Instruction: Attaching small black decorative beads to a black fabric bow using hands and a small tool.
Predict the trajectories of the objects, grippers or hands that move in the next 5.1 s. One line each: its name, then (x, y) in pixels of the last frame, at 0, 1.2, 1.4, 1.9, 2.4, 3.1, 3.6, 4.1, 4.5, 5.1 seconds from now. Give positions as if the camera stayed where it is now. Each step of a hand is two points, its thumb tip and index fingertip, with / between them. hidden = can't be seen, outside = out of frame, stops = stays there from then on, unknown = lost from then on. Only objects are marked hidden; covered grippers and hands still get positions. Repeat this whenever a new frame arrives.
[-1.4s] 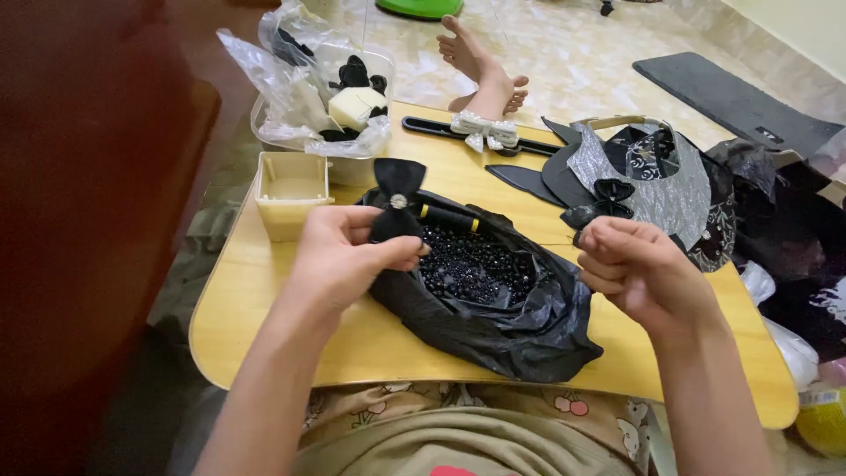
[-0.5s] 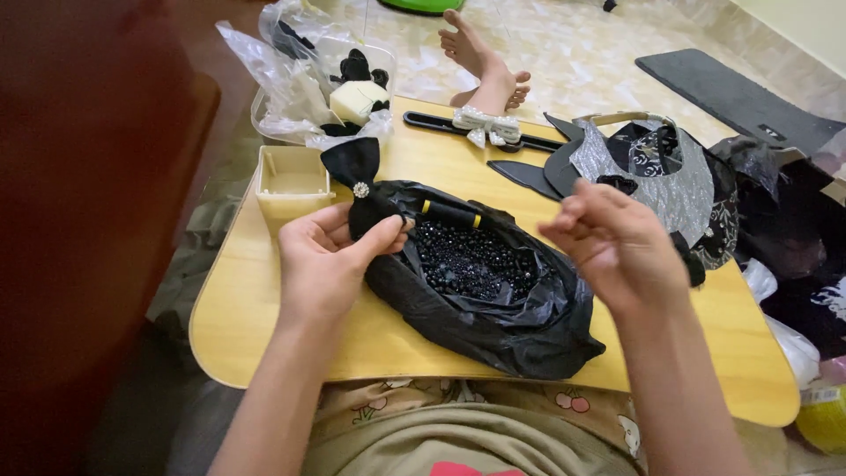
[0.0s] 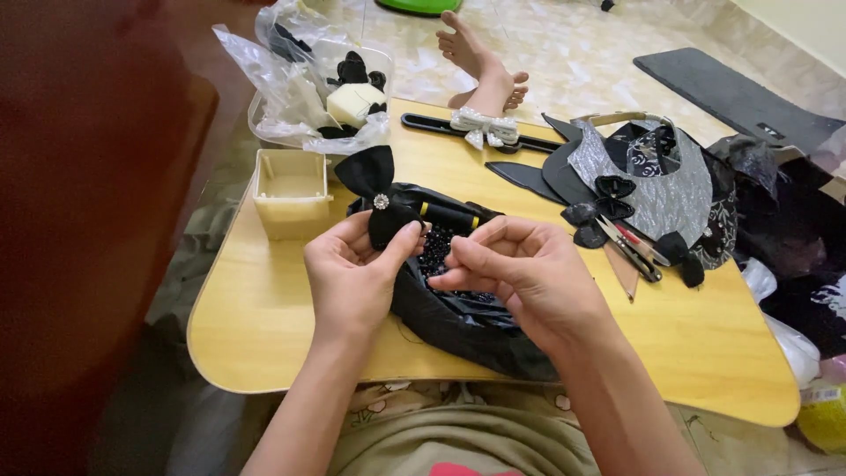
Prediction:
black fabric bow with rhinestone: (381, 201) (398, 207) (401, 209) (405, 216) (431, 231) (411, 216) (405, 221) (403, 214) (413, 213) (424, 218)
left hand: (419, 225)/(410, 217) (431, 227)/(421, 219) (431, 227)/(420, 223) (430, 227)/(421, 236) (476, 254)/(465, 243) (436, 242)/(440, 238) (419, 243)/(429, 245) (416, 232)/(428, 238) (416, 222)/(437, 237) (457, 242)/(450, 245)
right hand: (458, 248)/(467, 258) (445, 249)/(445, 261) (443, 242)/(447, 260) (435, 236)/(431, 252) (466, 219)/(459, 227) (622, 184)/(595, 202) (654, 206)/(634, 211) (660, 198)/(632, 208) (609, 196)/(599, 206) (546, 212)/(542, 206)

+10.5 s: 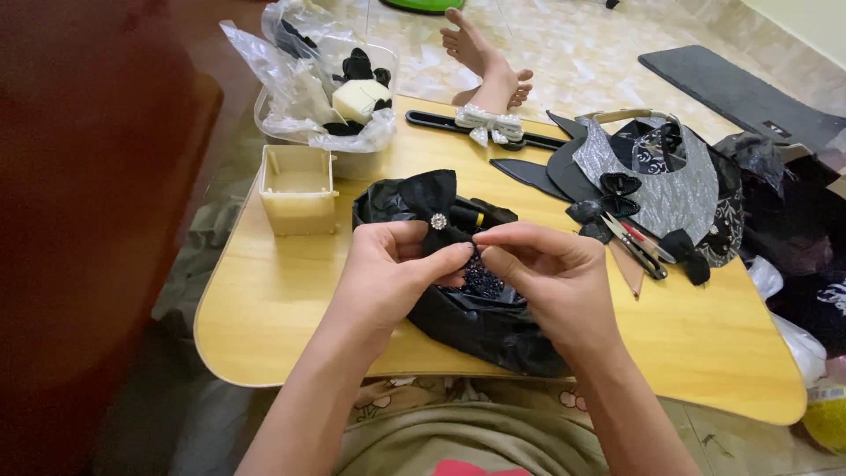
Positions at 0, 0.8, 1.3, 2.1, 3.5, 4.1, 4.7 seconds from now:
black fabric bow with rhinestone: (439, 221) (383, 232) (326, 353) stops
sewing needle: (473, 241) (477, 262) (479, 272) (490, 270) (491, 262) (493, 242) (494, 250)
left hand: (473, 248)/(459, 251) (391, 261)/(370, 280) (383, 236)/(360, 206) (443, 272)/(443, 274) (465, 257)/(454, 242) (480, 225)/(469, 224) (472, 234)/(462, 235)
right hand: (479, 251)/(482, 236) (591, 212)/(587, 226) (490, 285)/(487, 276) (502, 281)/(495, 273) (503, 278)/(496, 267) (496, 256)/(497, 244) (494, 256)/(495, 247)

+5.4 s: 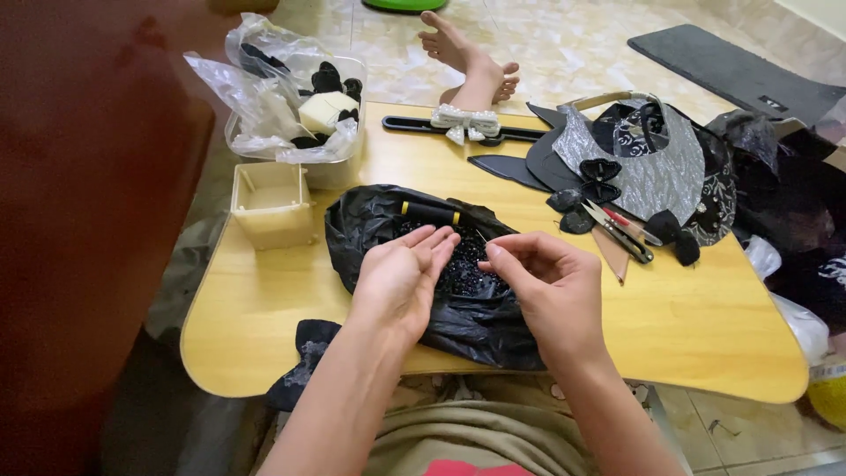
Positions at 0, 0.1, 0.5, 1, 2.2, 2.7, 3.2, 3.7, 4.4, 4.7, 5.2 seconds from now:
sewing needle: (481, 237) (481, 236) (492, 235) (465, 271) (465, 243) (466, 247) (466, 245) (469, 248) (494, 229) stops
left hand: (435, 258)/(430, 229) (434, 243)/(431, 224) (420, 233)/(409, 214) (445, 266)/(431, 270) (457, 220)/(450, 229) (455, 219)/(454, 229) (460, 224)/(458, 228) (466, 227)/(457, 228) (429, 237)/(450, 232) (418, 245)/(433, 239) (394, 272)/(410, 254)
right hand: (486, 247)/(486, 238) (485, 247)/(486, 237) (497, 246)/(497, 237) (476, 281)/(472, 272) (472, 255)/(470, 249) (472, 252)/(468, 245) (471, 250)/(469, 245) (470, 251)/(470, 245) (504, 237)/(503, 234) stops

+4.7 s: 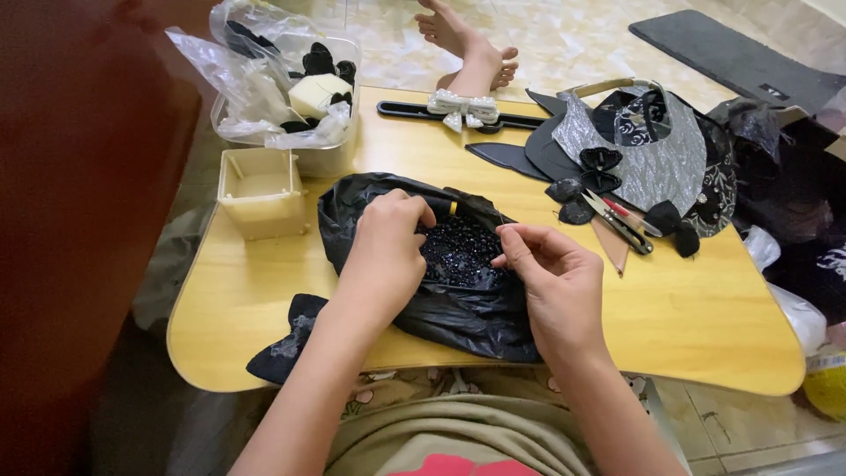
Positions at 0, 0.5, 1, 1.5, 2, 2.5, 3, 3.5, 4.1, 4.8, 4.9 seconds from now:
sewing needle: (497, 219) (493, 221) (490, 221) (487, 222) (463, 229) (466, 230) (465, 230) (467, 232) (507, 215) (505, 218) (501, 220)
left hand: (415, 236)/(430, 230) (390, 264)/(407, 246) (397, 260)/(406, 251) (424, 244)/(414, 224) (460, 209)/(453, 210) (461, 210)/(452, 210) (460, 214)/(448, 211) (462, 214)/(450, 211) (440, 259)/(446, 245) (437, 257)/(439, 244) (437, 241)/(427, 227)
right hand: (502, 231)/(502, 226) (498, 233)/(498, 228) (494, 234)/(495, 228) (489, 235)/(488, 228) (464, 240)/(464, 232) (464, 241)/(464, 233) (467, 241)/(467, 232) (465, 241)/(466, 232) (514, 228)/(513, 221) (509, 228)/(509, 222) (504, 232)/(505, 226)

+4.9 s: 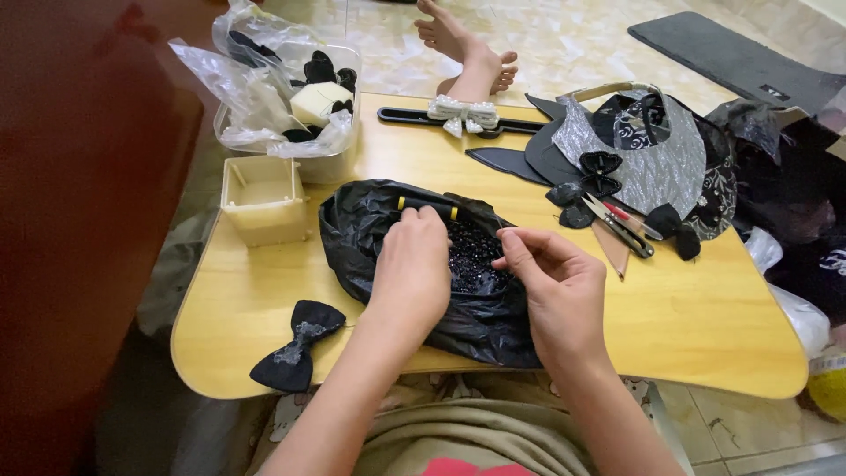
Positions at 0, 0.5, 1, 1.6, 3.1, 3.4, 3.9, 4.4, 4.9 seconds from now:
sewing needle: (500, 223) (477, 230) (468, 232) (466, 237) (464, 236) (466, 235) (504, 218) (526, 218) (513, 221)
left hand: (436, 245)/(426, 231) (464, 223)/(458, 217) (460, 213)/(453, 213) (457, 213)/(455, 215) (459, 214)/(455, 215) (463, 215)/(455, 215) (466, 243)/(466, 228) (469, 273)/(456, 271) (474, 230)/(466, 232)
right hand: (502, 235)/(503, 229) (484, 240)/(480, 236) (465, 242)/(463, 237) (465, 247)/(462, 242) (462, 248)/(460, 242) (466, 247)/(461, 241) (505, 233)/(503, 216) (528, 227)/(528, 221) (517, 232)/(516, 224)

